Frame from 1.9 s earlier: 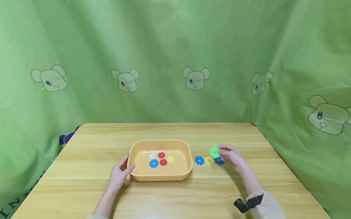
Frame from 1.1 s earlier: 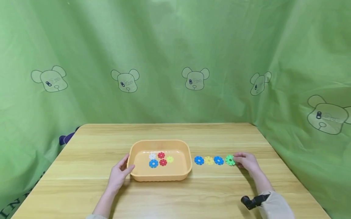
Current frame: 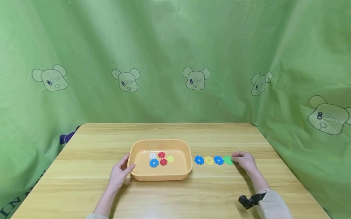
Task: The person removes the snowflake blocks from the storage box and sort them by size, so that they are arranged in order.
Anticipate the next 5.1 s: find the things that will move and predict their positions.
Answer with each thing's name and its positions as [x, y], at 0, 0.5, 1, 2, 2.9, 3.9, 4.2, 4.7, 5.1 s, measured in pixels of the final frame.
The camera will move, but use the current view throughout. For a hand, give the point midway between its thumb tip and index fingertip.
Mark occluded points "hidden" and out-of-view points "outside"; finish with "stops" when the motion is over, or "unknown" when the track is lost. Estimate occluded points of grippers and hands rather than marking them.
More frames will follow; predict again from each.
blue snowflake block: [154, 163] [154, 163] [154, 163] [154, 163] [154, 163] [154, 162] [159, 160] [174, 152] [194, 148]
right hand: [240, 156] [230, 146] [209, 142] [163, 153] [163, 162] [164, 159] [168, 156] [183, 148] [203, 146]

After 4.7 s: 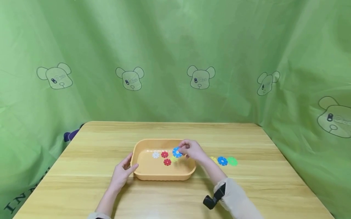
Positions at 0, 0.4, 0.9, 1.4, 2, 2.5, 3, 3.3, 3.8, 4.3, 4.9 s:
blue snowflake block: [178, 152] [197, 149] [222, 152] [239, 156] [244, 162] stops
right hand: [187, 148] [207, 146] [231, 149] [248, 154] [255, 160] [254, 160] [255, 159] [252, 155] [233, 144] [210, 139] [186, 145]

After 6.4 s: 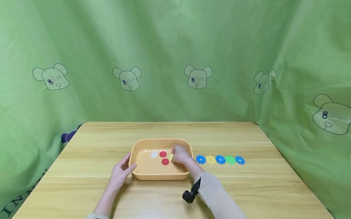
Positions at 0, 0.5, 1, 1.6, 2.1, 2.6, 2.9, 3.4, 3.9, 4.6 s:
small yellow snowflake block: [171, 158] [171, 157] [172, 154] [182, 147] [205, 146] [234, 151] [245, 155] [249, 160] stops
right hand: [181, 157] [181, 156] [181, 151] [191, 144] [214, 142] [241, 148] [254, 153] [259, 158] [259, 160] [256, 153]

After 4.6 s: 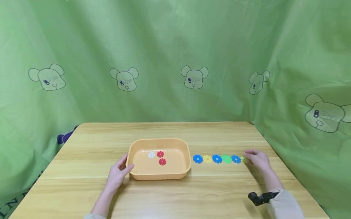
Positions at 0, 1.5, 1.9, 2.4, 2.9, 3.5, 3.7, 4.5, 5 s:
small red snowflake block: [162, 162] [162, 162] [162, 162] [162, 162] [163, 162] [163, 161] [163, 157] [189, 141] [215, 143]
right hand: [252, 152] [182, 143] [173, 151] [172, 158] [172, 161] [174, 159] [174, 155] [199, 139] [224, 140]

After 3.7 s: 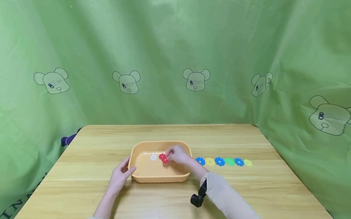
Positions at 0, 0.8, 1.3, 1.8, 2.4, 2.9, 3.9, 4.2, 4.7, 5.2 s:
small red snowflake block: [165, 159] [191, 144] [218, 145] [237, 150] [254, 156] [256, 161] stops
right hand: [176, 157] [201, 141] [226, 143] [245, 148] [261, 155] [266, 160] [258, 152] [242, 143] [216, 137] [190, 142]

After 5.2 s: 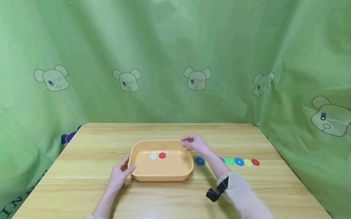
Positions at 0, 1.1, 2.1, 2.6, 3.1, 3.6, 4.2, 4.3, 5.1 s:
small red snowflake block: [162, 155] [162, 156] [161, 163] [163, 163] [172, 152] [198, 144] [237, 150] [246, 152] [264, 160]
right hand: [190, 142] [170, 153] [169, 163] [172, 160] [181, 150] [209, 143] [246, 148] [255, 151] [273, 160]

